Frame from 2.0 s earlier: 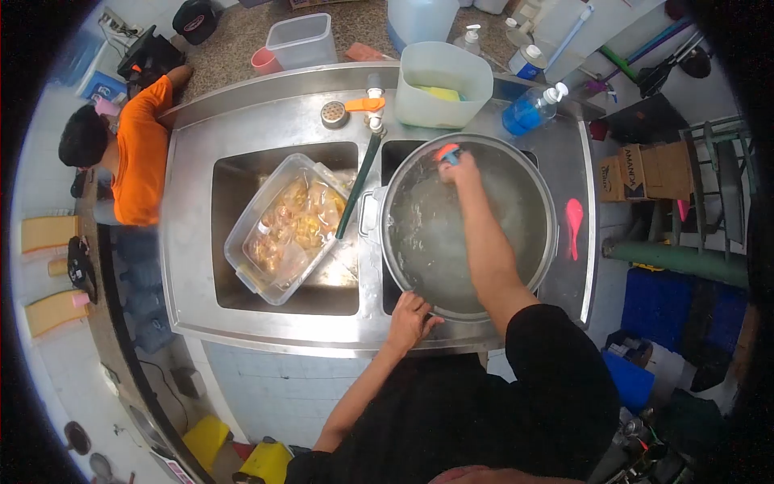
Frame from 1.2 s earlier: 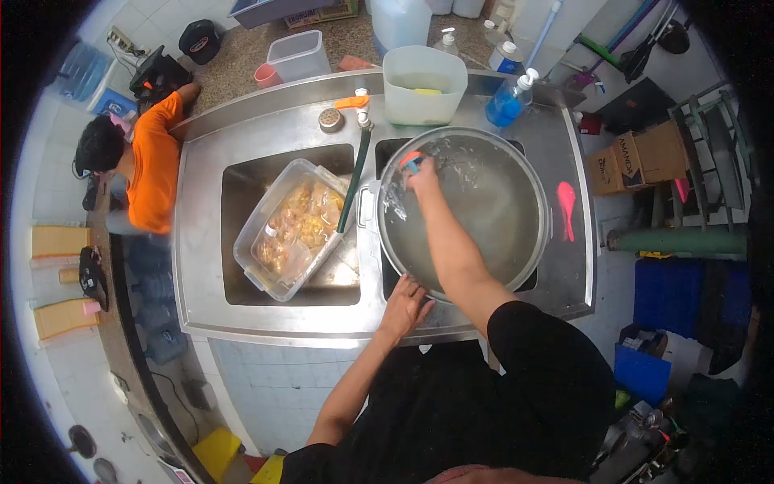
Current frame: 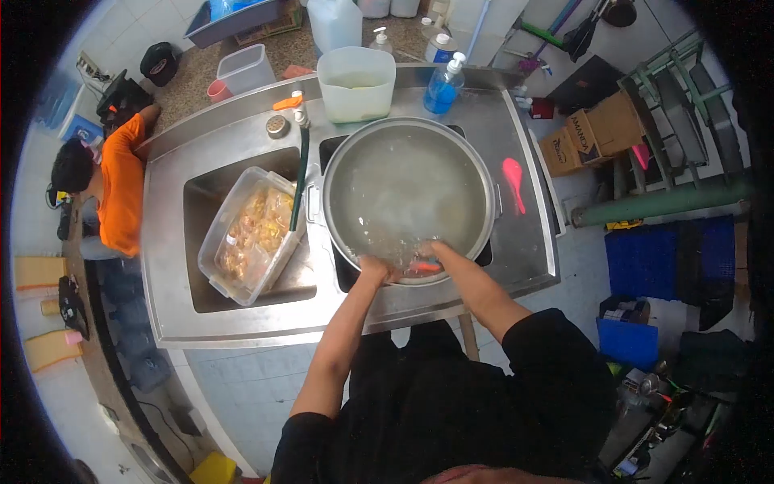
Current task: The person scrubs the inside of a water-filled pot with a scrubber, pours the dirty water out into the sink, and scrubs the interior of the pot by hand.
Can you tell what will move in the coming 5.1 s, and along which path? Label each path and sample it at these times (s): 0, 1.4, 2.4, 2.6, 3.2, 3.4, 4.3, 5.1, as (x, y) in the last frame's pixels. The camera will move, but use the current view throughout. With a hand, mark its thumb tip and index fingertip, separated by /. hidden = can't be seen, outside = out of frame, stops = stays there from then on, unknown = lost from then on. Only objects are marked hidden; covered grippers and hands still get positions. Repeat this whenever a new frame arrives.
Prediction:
blue and orange scrub brush: (424, 265) (353, 194) (451, 209) (450, 215) (372, 212) (385, 204) (437, 174) (375, 221)
left hand: (399, 267)/(390, 255) (397, 274)/(386, 279) (376, 261)/(374, 252) (380, 258)/(371, 258) (382, 249)/(375, 245) stops
right hand: (410, 263)/(415, 257) (343, 197)/(357, 198) (439, 199)/(450, 203) (436, 214)/(448, 213) (366, 222)/(376, 214) (370, 250)/(369, 236) (427, 178)/(442, 167) (370, 229)/(368, 221)

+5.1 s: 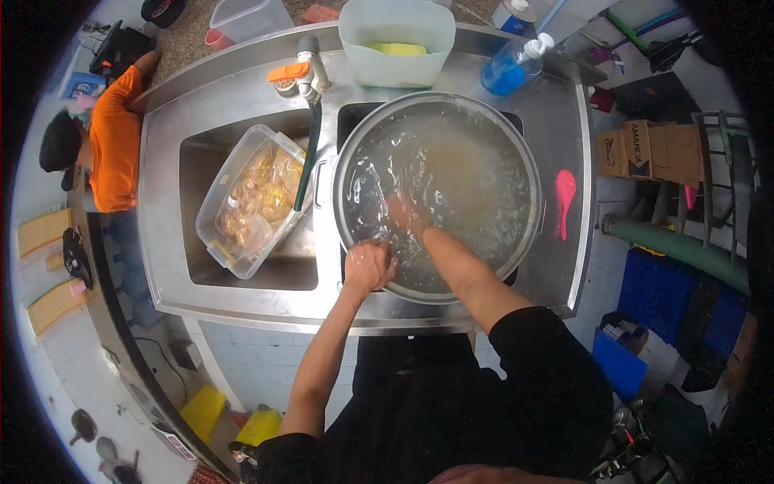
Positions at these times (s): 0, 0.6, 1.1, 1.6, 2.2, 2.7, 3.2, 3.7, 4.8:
blue and orange scrub brush: (397, 203) (440, 230) hidden hidden (477, 154) (396, 170) (427, 250) (513, 249) (456, 207)
left hand: (393, 260)/(383, 252) (395, 261)/(383, 255) (394, 262)/(382, 256) (393, 261)/(382, 255) (393, 258)/(385, 251) (392, 262)/(384, 254) (391, 268)/(385, 257) (390, 273)/(381, 266) (392, 272)/(379, 269)
right hand: (389, 212)/(388, 201) (437, 246)/(443, 233) (472, 224)/(482, 211) (479, 219)/(490, 210) (462, 161)/(470, 150) (388, 180)/(391, 173) (411, 229)/(413, 219) (525, 227)/(525, 224) (451, 195)/(467, 190)

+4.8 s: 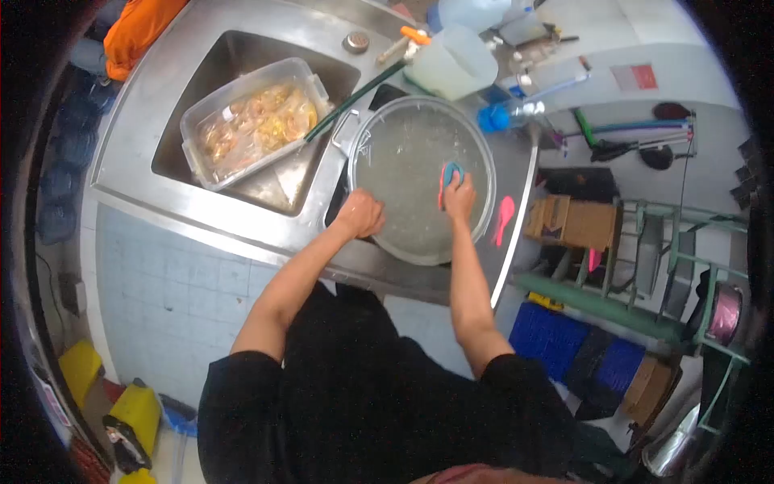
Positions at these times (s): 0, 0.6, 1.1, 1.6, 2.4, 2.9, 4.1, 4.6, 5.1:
blue and orange scrub brush: (449, 183) hidden hidden hidden hidden hidden (497, 208) (464, 166) (444, 198)
left hand: (382, 218)/(367, 215) (403, 248)/(395, 245) (392, 240)/(387, 234) (400, 240)/(388, 238) (411, 238)/(408, 235) (407, 250)/(394, 244) (408, 263)/(392, 253) (406, 253)/(396, 239) (426, 266)/(415, 255)
right hand: (452, 171)/(459, 175) (446, 232)/(449, 227) (426, 240)/(425, 229) (380, 224)/(380, 214) (369, 143)/(369, 147) (432, 136)/(430, 142) (502, 195)/(503, 200) (480, 148)/(482, 151) (449, 186)/(455, 190)

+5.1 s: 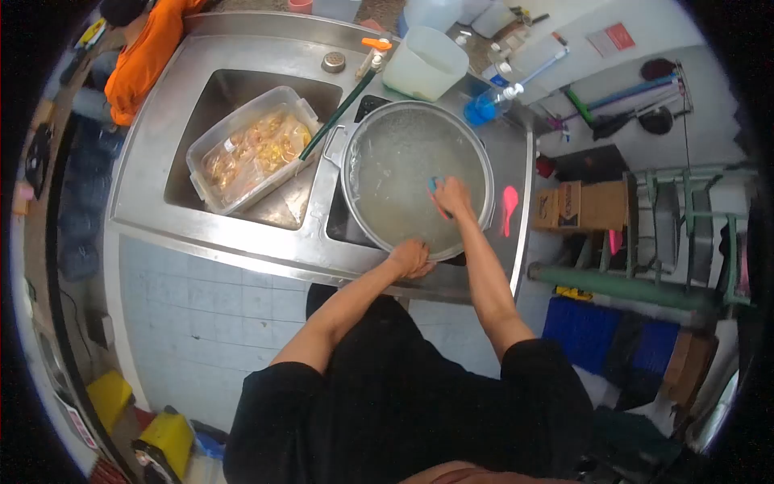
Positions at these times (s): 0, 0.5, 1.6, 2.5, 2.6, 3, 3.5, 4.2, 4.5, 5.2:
blue and orange scrub brush: (438, 194) (485, 213) (461, 223) (448, 264) (448, 264) (491, 224) (480, 140) (476, 229) (427, 248) (359, 156)
left hand: (430, 264)/(419, 254) (432, 263)/(420, 252) (414, 262)/(409, 257) (406, 264)/(407, 257) (405, 260)/(406, 254) (438, 274)/(443, 260) (450, 261)/(458, 250) (392, 261)/(392, 252) (325, 286)/(323, 279) (293, 360)/(282, 361)
right hand: (440, 181)/(448, 185) (460, 214)/(461, 213) (455, 228)/(461, 211) (466, 258)/(447, 263) (462, 256)/(447, 262) (491, 213)/(494, 228) (478, 145)/(485, 143) (485, 237)/(482, 223) (433, 260)/(432, 250) (355, 132)/(361, 143)

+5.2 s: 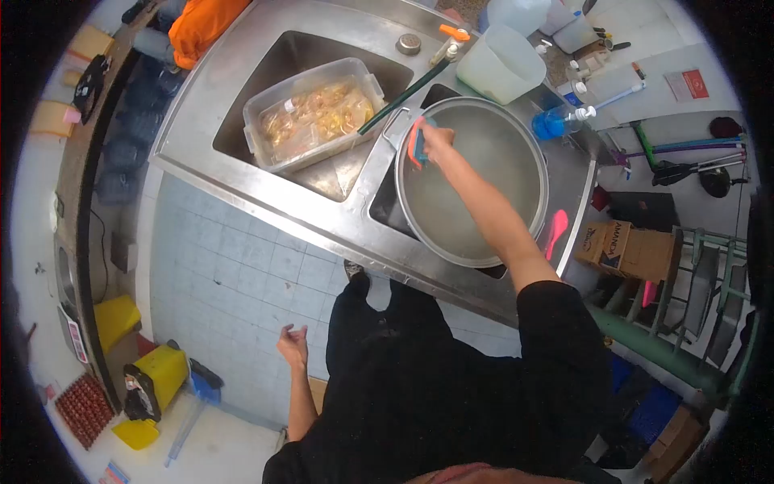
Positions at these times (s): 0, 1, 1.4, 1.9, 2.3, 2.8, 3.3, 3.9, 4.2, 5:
blue and orange scrub brush: (418, 143) (541, 195) (472, 231) (520, 258) (542, 153) (540, 234) (490, 254) (425, 224) (405, 181) (495, 132)
left hand: (304, 329)/(293, 327) (307, 297)/(299, 293) (289, 287)/(283, 284) (299, 300)/(297, 300) (314, 306)/(310, 306) (458, 268)/(460, 254) (435, 252)/(429, 236) (435, 262)/(437, 246) (458, 266)/(450, 249) (450, 251)/(437, 240)
right hand: (419, 118)/(423, 130) (546, 207)/(540, 205) (494, 227)/(488, 226) (512, 255)/(529, 246) (537, 164)/(545, 149) (539, 244)/(546, 232) (478, 256)/(488, 246) (418, 213)/(417, 220) (403, 164)/(395, 169) (504, 141)/(496, 135)

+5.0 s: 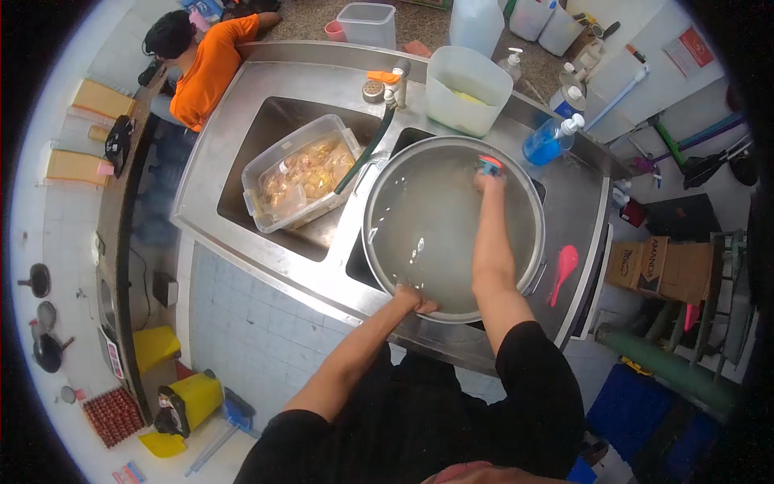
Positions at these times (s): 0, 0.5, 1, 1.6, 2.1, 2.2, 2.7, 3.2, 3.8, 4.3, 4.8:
blue and orange scrub brush: (490, 166) (530, 241) (491, 276) (508, 294) (539, 333) (540, 334) (540, 336) (537, 273) (522, 205) hidden hidden
left hand: (434, 304)/(426, 291) (455, 328)/(444, 309) (454, 327)/(453, 308) (470, 328)/(463, 310) (515, 272)/(510, 271) (517, 268)/(515, 270) (501, 287)/(497, 288) (500, 288)/(496, 287) (463, 320)/(445, 310) (458, 325)/(444, 308) (460, 332)/(443, 316)
right hand: (500, 173)/(493, 168) (529, 251)/(524, 247) (506, 255)/(513, 266) (523, 283)/(526, 288) (542, 332)/(543, 337) (545, 331)/(546, 337) (545, 333)/(548, 334) (534, 276)/(543, 262) (505, 225)/(505, 221) (474, 285)/(473, 279) (412, 271)/(412, 268)

